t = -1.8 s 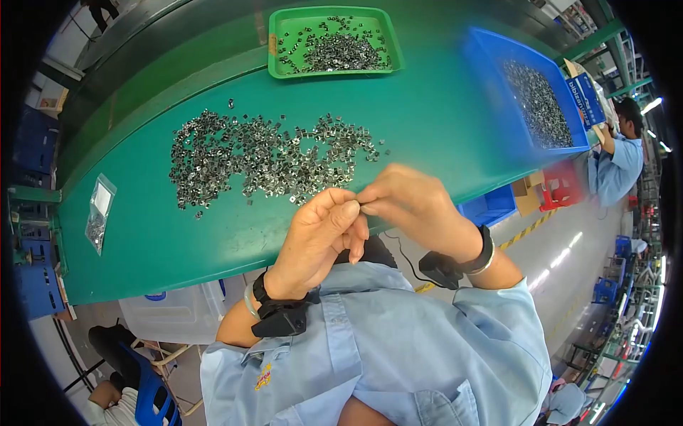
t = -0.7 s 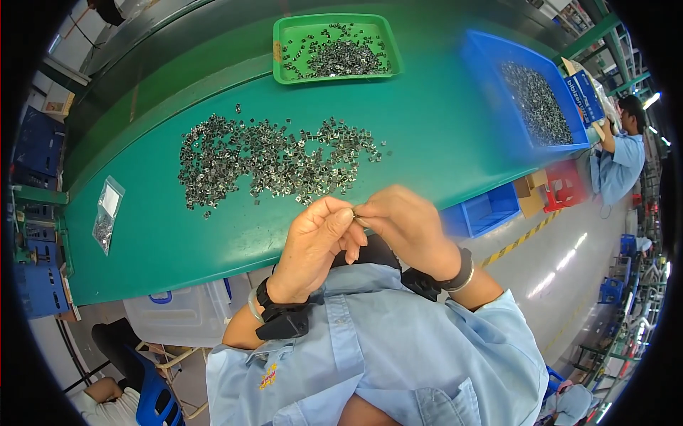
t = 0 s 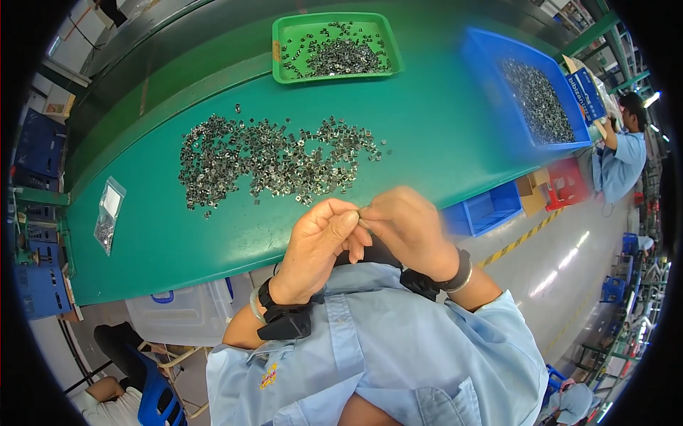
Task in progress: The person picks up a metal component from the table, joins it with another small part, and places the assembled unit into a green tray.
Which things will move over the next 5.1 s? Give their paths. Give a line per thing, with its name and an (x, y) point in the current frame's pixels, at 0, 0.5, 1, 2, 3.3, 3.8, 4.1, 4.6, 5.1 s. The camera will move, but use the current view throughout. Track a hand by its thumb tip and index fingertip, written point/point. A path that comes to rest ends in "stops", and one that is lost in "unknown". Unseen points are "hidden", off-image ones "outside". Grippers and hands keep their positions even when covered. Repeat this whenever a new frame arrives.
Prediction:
small dark metal component: (359, 215) (365, 223) (368, 228) (362, 208) hidden hidden hidden hidden hidden
small dark metal component: (388, 152) (388, 152) (388, 152) (388, 152) (368, 208) (363, 220) (363, 217) (363, 221) (373, 222)
right hand: (366, 222)/(368, 214) (371, 230)/(375, 221) (375, 230)/(379, 222) (371, 205)/(375, 199) (377, 216)/(382, 204) (373, 228)/(376, 216) (374, 222)/(373, 213) (370, 230)/(372, 220) (380, 226)/(384, 218)

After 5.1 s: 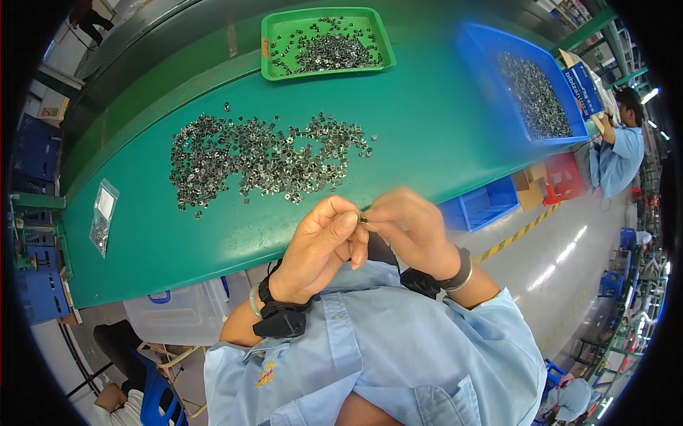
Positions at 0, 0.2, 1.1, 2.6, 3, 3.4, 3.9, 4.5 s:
small dark metal component: (374, 137) (374, 137) (374, 137) (349, 213) (348, 216) (351, 226) (351, 222) (353, 230)
left hand: (347, 211)/(355, 217) (347, 215)/(354, 218) (335, 208)/(349, 209) (332, 212)/(344, 207) (336, 214)/(346, 212) (338, 221)/(342, 225) (338, 219)/(343, 223) (338, 224)/(341, 230)
right hand: (369, 224)/(373, 216) (369, 227)/(372, 221) (356, 44)/(355, 42) (356, 220)/(352, 206) (358, 221)/(355, 211) (355, 235)/(357, 223) (361, 227)/(361, 221) (354, 234)/(358, 229)

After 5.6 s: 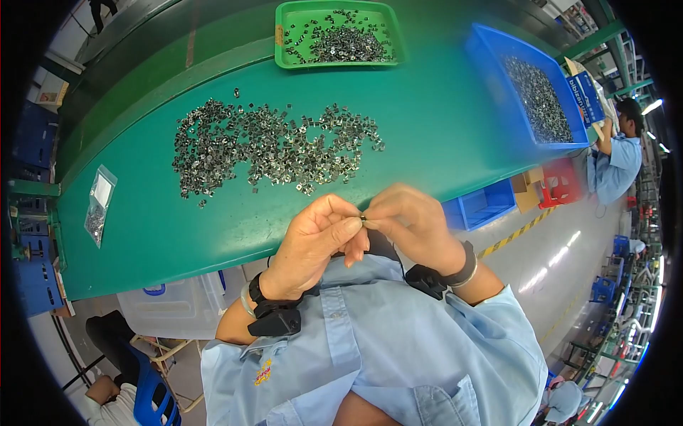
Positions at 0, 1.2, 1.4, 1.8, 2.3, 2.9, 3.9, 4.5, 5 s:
small dark metal component: hidden hidden hidden hidden hidden (376, 140) (367, 189) (364, 207) (370, 209)
left hand: (352, 218)/(356, 221) (349, 207)/(352, 212) (350, 206)/(354, 211) (339, 203)/(353, 196) (340, 209)/(354, 203) (339, 206)/(351, 203) (353, 185)/(366, 187) (353, 200)/(356, 206) (355, 199)/(361, 206)

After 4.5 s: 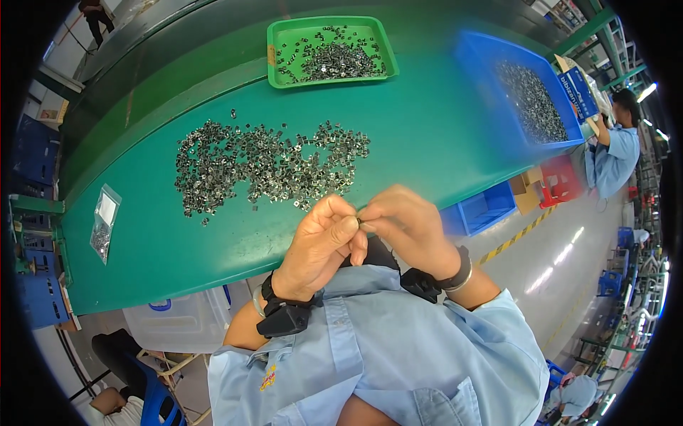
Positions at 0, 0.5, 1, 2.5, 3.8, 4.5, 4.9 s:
small dark metal component: hidden hidden hidden (355, 205) (365, 225) (361, 221) hidden
left hand: (348, 214)/(351, 220) (349, 213)/(356, 219) (350, 215)/(352, 221) (345, 202)/(357, 205) (351, 218)/(358, 221) (344, 211)/(354, 219) (335, 205)/(351, 208)
right hand: (366, 224)/(367, 211) (369, 223)/(373, 215) (363, 225)/(368, 219) (368, 210)/(367, 199) (372, 228)/(374, 220) (366, 223)/(369, 216) (363, 88)/(362, 86)

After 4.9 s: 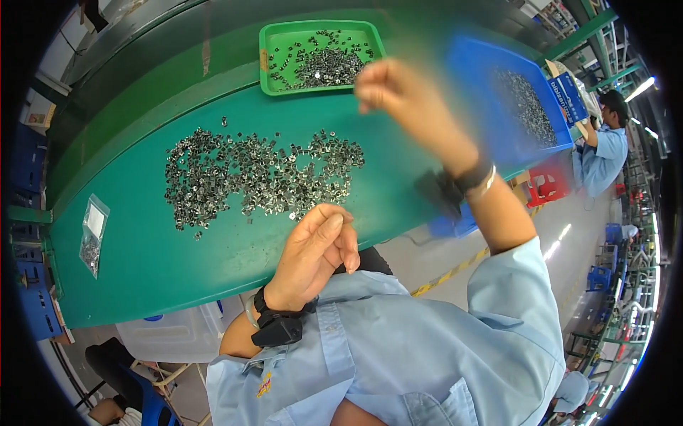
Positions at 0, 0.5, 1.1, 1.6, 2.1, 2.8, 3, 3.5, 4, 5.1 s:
small dark metal component: hidden (362, 153) (368, 158) (349, 214) (348, 218) (349, 226) (354, 234) (354, 233) (357, 237) hidden
left hand: (332, 217)/(349, 220) (344, 232)/(356, 233) (341, 227)/(353, 224) (337, 217)/(347, 216) (337, 220)/(351, 221) (338, 224)/(346, 229) (341, 227)/(349, 234) (343, 227)/(348, 232) (346, 231)/(351, 236) (341, 233)/(354, 231)
right hand: (360, 97)/(359, 95) (372, 158)/(368, 148) (380, 162)/(379, 156) (363, 222)/(360, 210) (360, 222)/(359, 211) (360, 233)/(359, 222) (362, 238)/(363, 226) (363, 236)/(365, 230) (362, 239)/(365, 233) (363, 147)/(360, 139)

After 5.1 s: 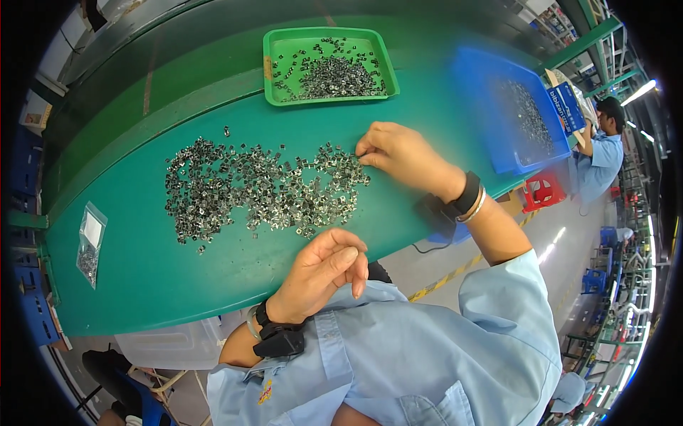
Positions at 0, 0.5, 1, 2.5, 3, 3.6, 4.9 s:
small dark metal component: (357, 158) (354, 222) (355, 235) (364, 255) (364, 253) (361, 245) hidden
left hand: (349, 250)/(361, 247) (342, 227)/(351, 224) (345, 241)/(353, 232) (352, 249)/(356, 252) (357, 246)/(358, 255) (350, 237)/(354, 247) (351, 224)/(360, 219)
right hand: (367, 160)/(364, 152) (363, 229)/(366, 218) (364, 240)/(368, 230) (369, 259)/(372, 253) (369, 255)/(372, 250) (364, 246)/(369, 242) (383, 204)/(387, 193)

